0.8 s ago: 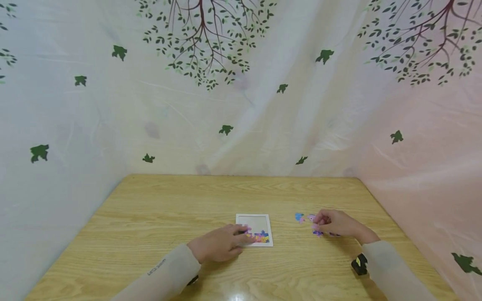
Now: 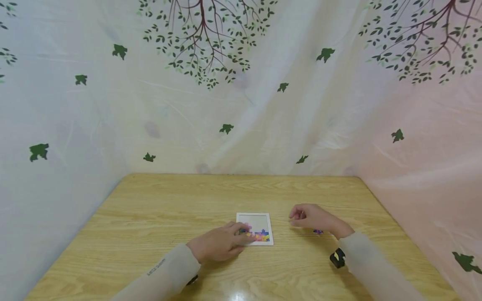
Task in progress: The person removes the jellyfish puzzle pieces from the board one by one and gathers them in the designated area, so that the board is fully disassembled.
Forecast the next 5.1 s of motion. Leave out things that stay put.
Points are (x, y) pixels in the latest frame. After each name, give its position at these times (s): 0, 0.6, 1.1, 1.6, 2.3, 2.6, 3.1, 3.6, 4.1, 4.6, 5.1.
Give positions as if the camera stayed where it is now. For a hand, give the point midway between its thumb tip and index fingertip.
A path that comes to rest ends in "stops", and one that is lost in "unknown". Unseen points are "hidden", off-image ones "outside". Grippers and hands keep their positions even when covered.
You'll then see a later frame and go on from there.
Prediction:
green and pink puzzle piece: (246, 227) (246, 227) (244, 227) (245, 226) (245, 226) (253, 222) (279, 220) (299, 224) (302, 227) stops
right hand: (291, 221) (256, 224) (249, 227) (248, 225) (246, 222) (254, 218) (280, 218) (300, 222) (303, 226) (301, 223) (287, 222)

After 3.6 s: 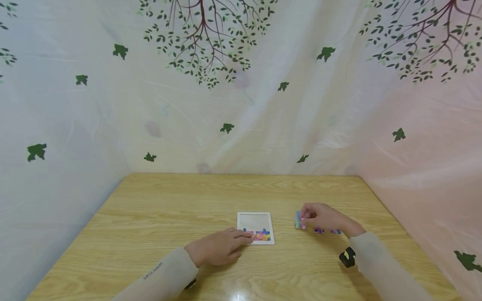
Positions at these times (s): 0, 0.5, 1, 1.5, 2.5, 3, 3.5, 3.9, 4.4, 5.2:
blue, orange and yellow corner puzzle piece: (265, 235) (265, 235) (265, 235) (265, 235) (265, 235) (266, 233) (266, 233) (272, 233) (295, 231) (334, 238)
right hand: (301, 221) (304, 225) (302, 223) (288, 221) (266, 235) (266, 233) (266, 233) (271, 230) (294, 228) (334, 234)

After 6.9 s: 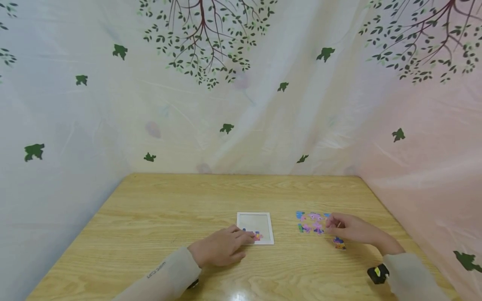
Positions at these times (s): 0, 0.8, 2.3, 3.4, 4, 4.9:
pink and orange puzzle piece: (258, 237) (258, 237) (254, 236) (276, 235) (310, 235) (322, 242)
right hand: (328, 229) (272, 232) (255, 235) (275, 232) (311, 233) (320, 240)

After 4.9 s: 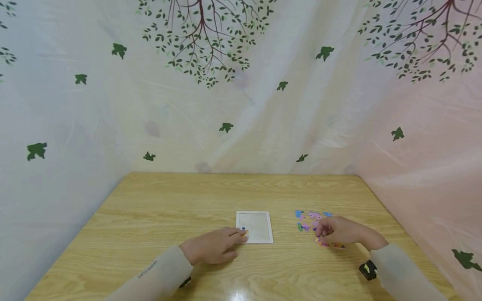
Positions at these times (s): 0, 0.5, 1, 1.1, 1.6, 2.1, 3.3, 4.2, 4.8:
orange corner puzzle piece with blue tab: (245, 234) (245, 234) (245, 234) (245, 234) (245, 234) (245, 234) (243, 234) (260, 229) (290, 233)
right hand: (319, 239) (317, 236) (293, 230) (286, 229) (258, 231) (246, 231) (246, 232) (260, 225) (289, 229)

